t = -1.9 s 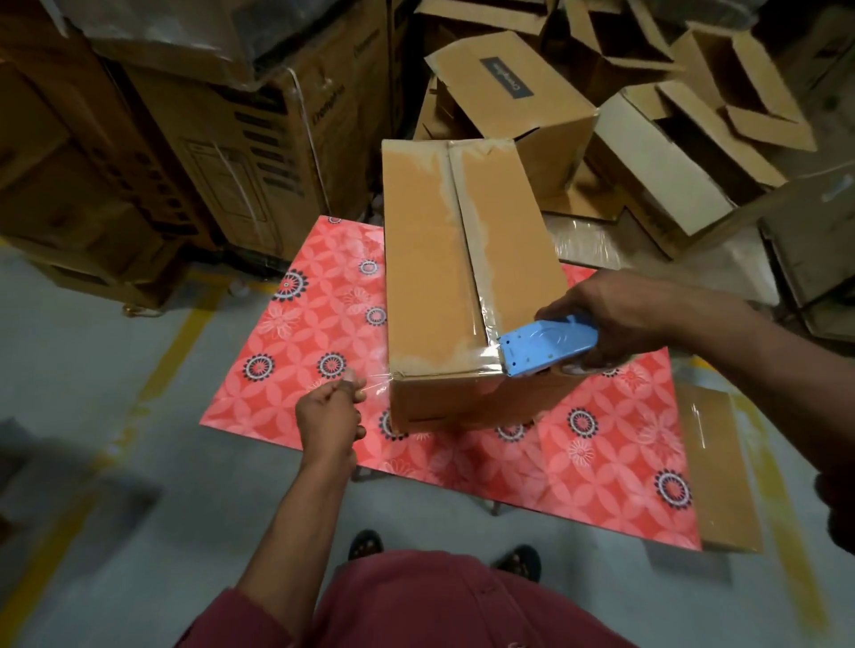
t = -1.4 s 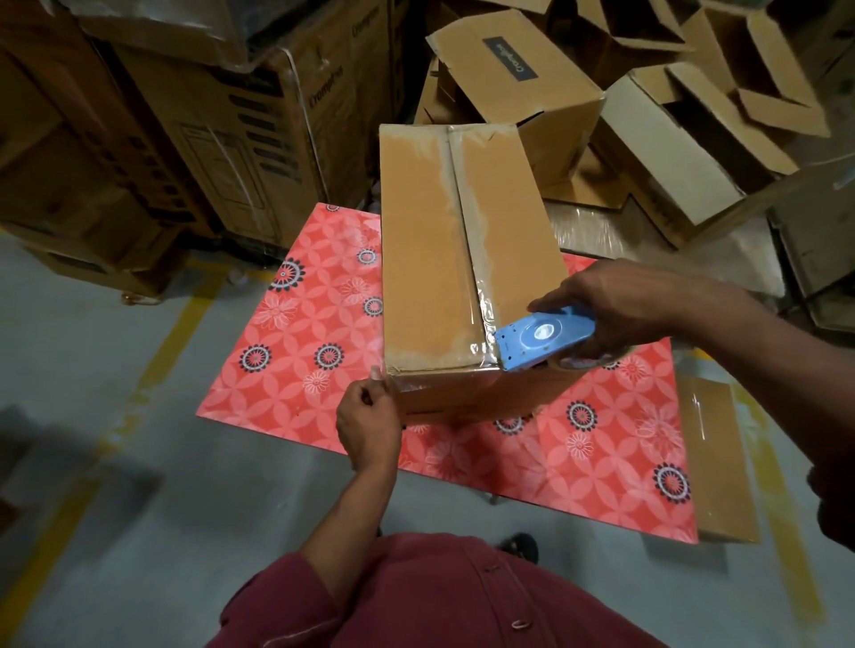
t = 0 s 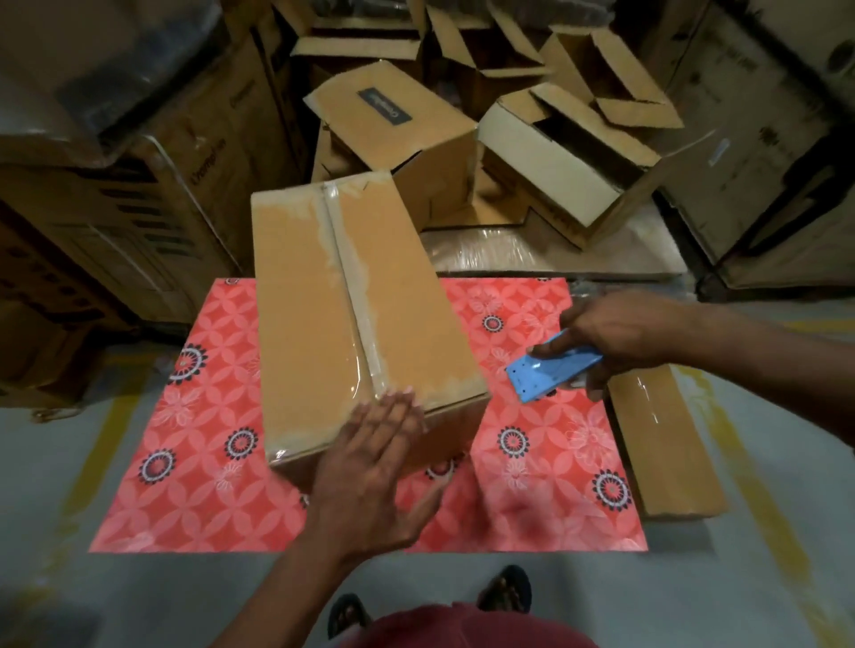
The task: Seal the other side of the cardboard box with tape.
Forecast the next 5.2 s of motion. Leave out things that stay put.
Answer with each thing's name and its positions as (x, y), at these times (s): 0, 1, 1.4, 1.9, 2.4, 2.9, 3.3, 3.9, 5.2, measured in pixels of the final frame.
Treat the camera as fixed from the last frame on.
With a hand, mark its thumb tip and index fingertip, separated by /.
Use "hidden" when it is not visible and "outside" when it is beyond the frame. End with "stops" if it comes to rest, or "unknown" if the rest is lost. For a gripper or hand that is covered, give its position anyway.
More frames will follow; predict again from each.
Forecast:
closed brown cardboard box with taped seam: (358, 321) (385, 322) (389, 316) (421, 309) (361, 304) (344, 309) (351, 312) (339, 314) (329, 310)
blue tape dispenser with tape roll: (558, 371) (539, 400) (548, 441) (522, 436) (534, 428) stops
left hand: (441, 474)/(413, 402) (531, 456)/(493, 394) (519, 440)/(484, 399) (516, 424)/(504, 384) (487, 391)/(503, 375) (479, 380)/(507, 378) (479, 379)/(505, 376) (309, 390)/(327, 366) (310, 465)/(307, 423)
right hand: (583, 394)/(522, 350) (556, 400)/(513, 379) (560, 424)/(551, 412) (540, 423)/(513, 414) (441, 456)/(490, 398) (495, 400)/(501, 388) (485, 418)/(492, 414) (349, 439)/(429, 381) (299, 454)/(348, 409)

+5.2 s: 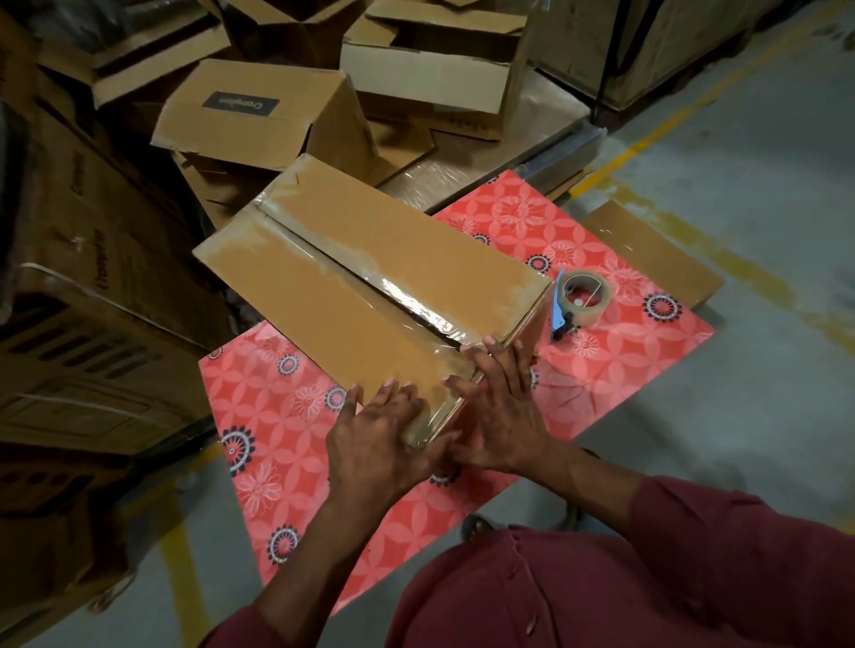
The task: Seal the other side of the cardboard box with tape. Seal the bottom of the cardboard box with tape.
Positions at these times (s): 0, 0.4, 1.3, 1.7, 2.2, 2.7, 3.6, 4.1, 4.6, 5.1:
closed brown cardboard box with taped seam: (377, 294) (379, 293) (331, 331) (322, 333) (271, 318) (286, 352) (341, 287) (362, 276) stops
blue tape dispenser with tape roll: (577, 301) (577, 301) (577, 301) (577, 301) (577, 301) (577, 301) (577, 301) (572, 305) (570, 318) (558, 274)
left hand: (451, 434)/(420, 406) (402, 413)/(346, 382) (301, 312)/(261, 301) (405, 359)/(387, 332) (254, 406)/(261, 369) (281, 398)/(219, 403) (325, 332)/(292, 329) (478, 254)/(453, 241) (537, 337)/(570, 340) (517, 289)/(565, 286)
right hand: (437, 432)/(450, 369) (453, 419)/(473, 339) (417, 365)/(415, 353) (397, 210)/(408, 182) (403, 211)/(425, 235) (419, 366)/(427, 384) (457, 274)/(449, 262) (573, 269)/(546, 269) (571, 285)/(546, 294) (590, 264)/(561, 234)

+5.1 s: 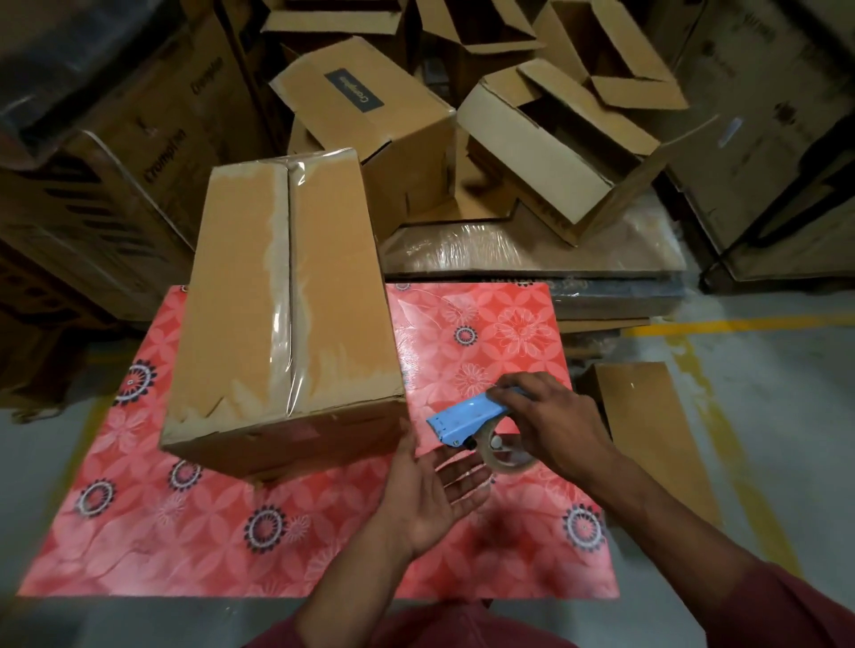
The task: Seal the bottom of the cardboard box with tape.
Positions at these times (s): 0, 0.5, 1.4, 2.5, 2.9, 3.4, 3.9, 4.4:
blue tape dispenser with tape roll: (484, 428) (375, 413) (104, 437) (44, 459) (19, 474) (174, 422) (309, 405) (377, 409)
left hand: (415, 422)/(471, 448) (332, 403)/(372, 410) (137, 469)/(146, 460) (175, 450)/(177, 462) (160, 440)/(136, 404) (225, 484)/(209, 415) (252, 468)/(232, 402) (362, 471)/(347, 391)
right hand: (503, 446)/(492, 397) (450, 413)/(422, 369) (240, 434)/(232, 372) (244, 435)/(234, 376) (242, 441)/(219, 390) (362, 408)/(313, 374) (425, 406)/(401, 363) (465, 397)/(422, 351)

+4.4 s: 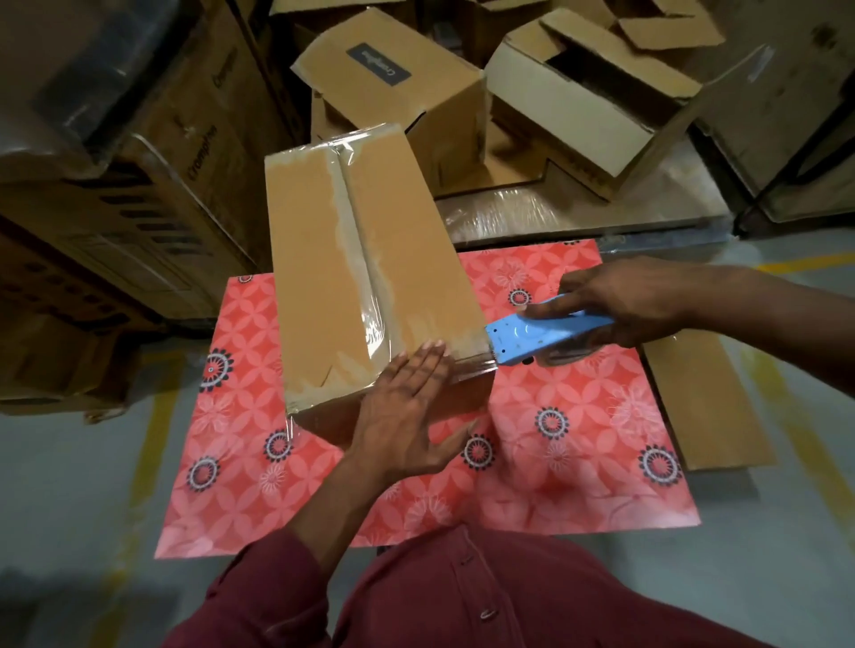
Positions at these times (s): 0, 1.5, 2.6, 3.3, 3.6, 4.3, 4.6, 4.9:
blue tape dispenser with tape roll: (550, 337) (579, 396) (557, 394) stops
left hand: (471, 418)/(444, 349) (519, 389)/(498, 352) (516, 322)/(508, 327) (488, 273)/(485, 299) (364, 297)/(380, 311) (278, 364)/(286, 358) (275, 383)/(287, 368) (237, 426)/(300, 386)
right hand: (564, 342)/(517, 304) (603, 385)/(550, 383) (466, 414)/(500, 358) (504, 342)/(517, 312) (475, 357)/(473, 326) (411, 397)/(404, 346) (320, 400)/(319, 368) (314, 411)/(327, 367)

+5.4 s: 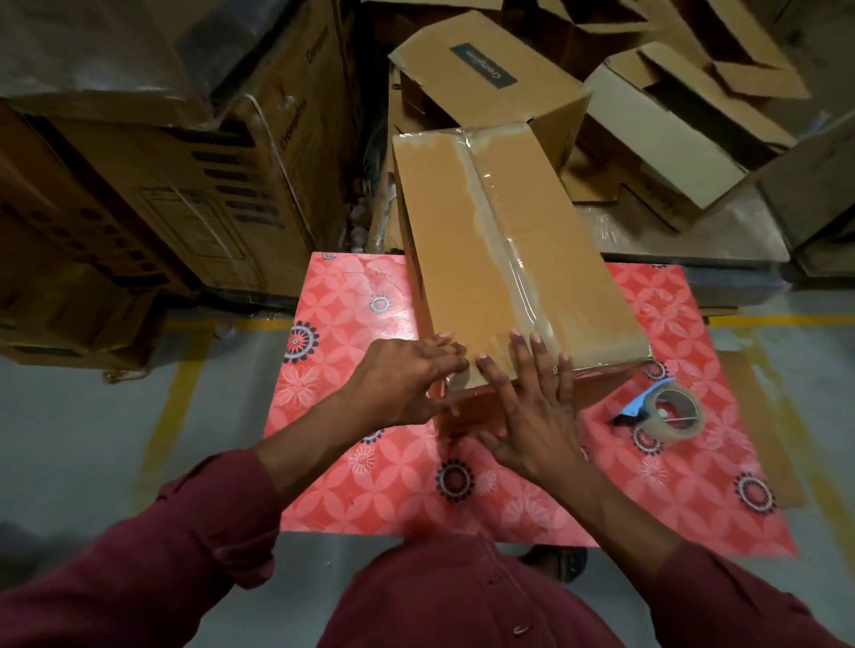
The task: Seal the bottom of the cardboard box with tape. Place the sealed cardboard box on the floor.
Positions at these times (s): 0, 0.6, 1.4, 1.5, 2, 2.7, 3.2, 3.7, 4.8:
closed brown cardboard box with taped seam: (510, 274) (512, 269) (510, 269) (510, 270) (514, 279) (498, 280) (631, 204) outside outside
left hand: (462, 401)/(465, 368) (473, 395)/(458, 369) (454, 392)/(459, 358) (456, 387)/(460, 360) (444, 342)/(448, 336) (449, 276)/(444, 270) (630, 219)/(602, 199) outside outside
right hand: (477, 429)/(489, 350) (463, 394)/(493, 343) (479, 389)/(502, 346) (492, 387)/(501, 346) (546, 387)/(545, 342) (574, 281)/(573, 275) (785, 261)/(787, 236) outside outside

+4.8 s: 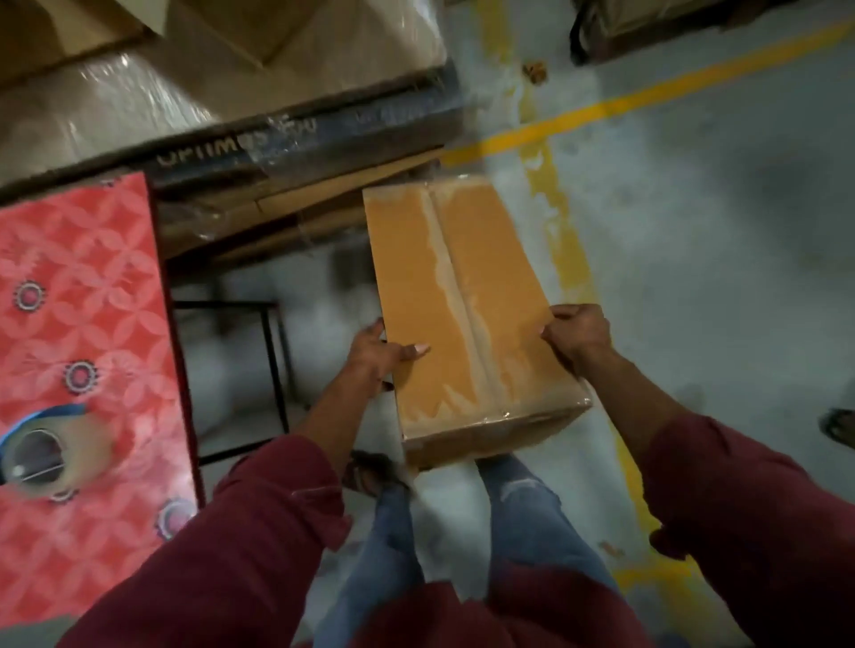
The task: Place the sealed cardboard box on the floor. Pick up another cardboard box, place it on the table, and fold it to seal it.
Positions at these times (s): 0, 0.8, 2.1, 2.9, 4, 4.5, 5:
closed brown cardboard box with taped seam: (468, 321) (463, 278) (364, 239) stops
open cardboard box with pale flap: (234, 24) hidden outside outside outside outside outside
left hand: (434, 348)/(406, 324) (447, 371)/(422, 360) outside outside outside outside outside
right hand: (536, 330)/(546, 315) (529, 340)/(539, 319) outside outside outside outside outside

